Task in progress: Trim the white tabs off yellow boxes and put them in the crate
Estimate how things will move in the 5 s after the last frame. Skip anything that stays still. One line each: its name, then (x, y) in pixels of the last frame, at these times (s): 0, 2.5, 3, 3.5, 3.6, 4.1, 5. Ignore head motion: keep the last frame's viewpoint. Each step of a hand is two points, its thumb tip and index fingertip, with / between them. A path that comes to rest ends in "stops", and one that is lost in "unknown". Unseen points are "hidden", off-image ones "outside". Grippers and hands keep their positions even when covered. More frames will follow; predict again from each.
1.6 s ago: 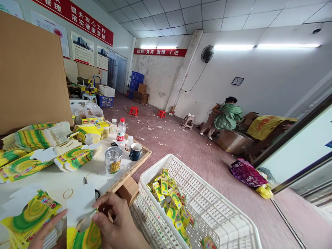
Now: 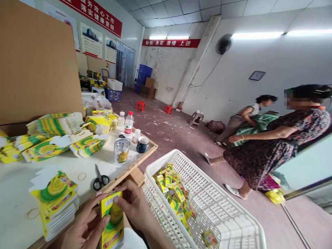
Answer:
yellow-green carton: (54, 189) (77, 199) (93, 206) (96, 204) (96, 203) (110, 219) (100, 217)
right hand: (112, 202)/(114, 194) (89, 210)/(92, 201) (97, 216)/(100, 209) (99, 211)/(102, 213) (103, 210)/(106, 199) (116, 199)/(113, 200) (113, 205)/(110, 191)

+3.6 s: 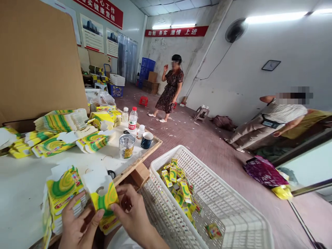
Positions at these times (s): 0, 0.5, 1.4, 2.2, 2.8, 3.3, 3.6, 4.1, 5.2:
yellow-green carton: (104, 201) (118, 217) (108, 214) hidden hidden hidden hidden hidden hidden
yellow-green carton: (65, 184) (65, 184) (65, 184) (65, 184) (51, 202) (87, 212) (85, 220) (87, 217) (99, 226)
left hand: (102, 206)/(88, 188) (113, 216)/(106, 194) (109, 211)/(110, 189) (47, 242)/(26, 216) outside/(28, 214) (50, 226)/(65, 202) (59, 225)/(77, 202) (71, 213)/(82, 197) (90, 224)/(89, 200)
right hand: (110, 206)/(112, 195) (123, 196)/(120, 196) (120, 200)/(117, 187) (139, 177)/(141, 171) (98, 196)/(97, 193) (92, 204)/(95, 197) (90, 210)/(90, 206) (87, 214)/(89, 207) (99, 200)/(97, 206)

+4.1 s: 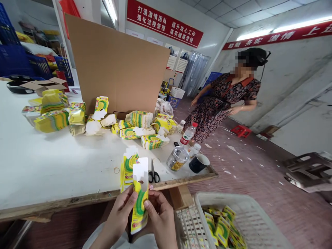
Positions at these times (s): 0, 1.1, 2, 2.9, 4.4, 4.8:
yellow-green carton: (140, 201) (146, 217) (148, 211) (215, 212) hidden hidden
yellow-green carton: (129, 164) (129, 164) (129, 164) (129, 164) (132, 188) (128, 185)
left hand: (138, 190)/(143, 183) (147, 210)/(146, 188) (150, 200)/(149, 180) (146, 193)/(148, 174) (129, 181)/(133, 172) (126, 180)/(129, 173)
right hand: (145, 200)/(144, 194) (155, 195)/(151, 198) (150, 196)/(151, 182) (207, 202)/(210, 199) (149, 183)/(145, 177) (144, 179)/(139, 174)

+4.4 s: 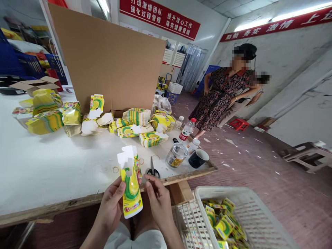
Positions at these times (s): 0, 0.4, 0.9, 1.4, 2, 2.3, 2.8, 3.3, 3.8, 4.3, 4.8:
yellow-green carton: (130, 188) (127, 185) (143, 189) (146, 204) (149, 215) (151, 211) (149, 210) (149, 211) (158, 219) hidden hidden
yellow-green carton: (135, 159) (135, 159) (135, 159) (135, 159) (135, 159) (135, 159) (135, 159) (135, 159) (135, 159) (131, 168) (159, 178)
left hand: (126, 181)/(131, 172) (124, 181)/(127, 172) (141, 191)/(138, 179) (141, 201)/(140, 179) (146, 213)/(145, 193) (145, 210)/(140, 178) (145, 205)/(149, 186) (147, 207)/(149, 185) (154, 209)/(157, 189) (135, 185)/(139, 173) (152, 214)/(163, 207)
right hand: (148, 181)/(144, 175) (143, 178)/(137, 172) (148, 188)/(146, 189) (155, 197)/(153, 181) (157, 195)/(152, 198) (160, 193)/(160, 181) (152, 202)/(152, 185) (154, 201)/(153, 184) (168, 198)/(166, 192) (194, 193)/(192, 190) (162, 191)/(157, 195)

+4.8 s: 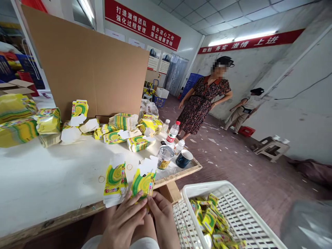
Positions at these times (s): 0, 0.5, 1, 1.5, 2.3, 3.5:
yellow-green carton: (144, 181) (135, 205) (134, 202) (142, 209) (143, 219) (199, 200)
left hand: (138, 219)/(149, 210) (125, 202)/(134, 192) (132, 200)/(137, 192) (137, 207)/(137, 186) (139, 213)/(144, 191) (125, 194)/(126, 175)
right hand: (148, 194)/(143, 199) (144, 207)/(143, 203) (138, 210)/(139, 204) unknown

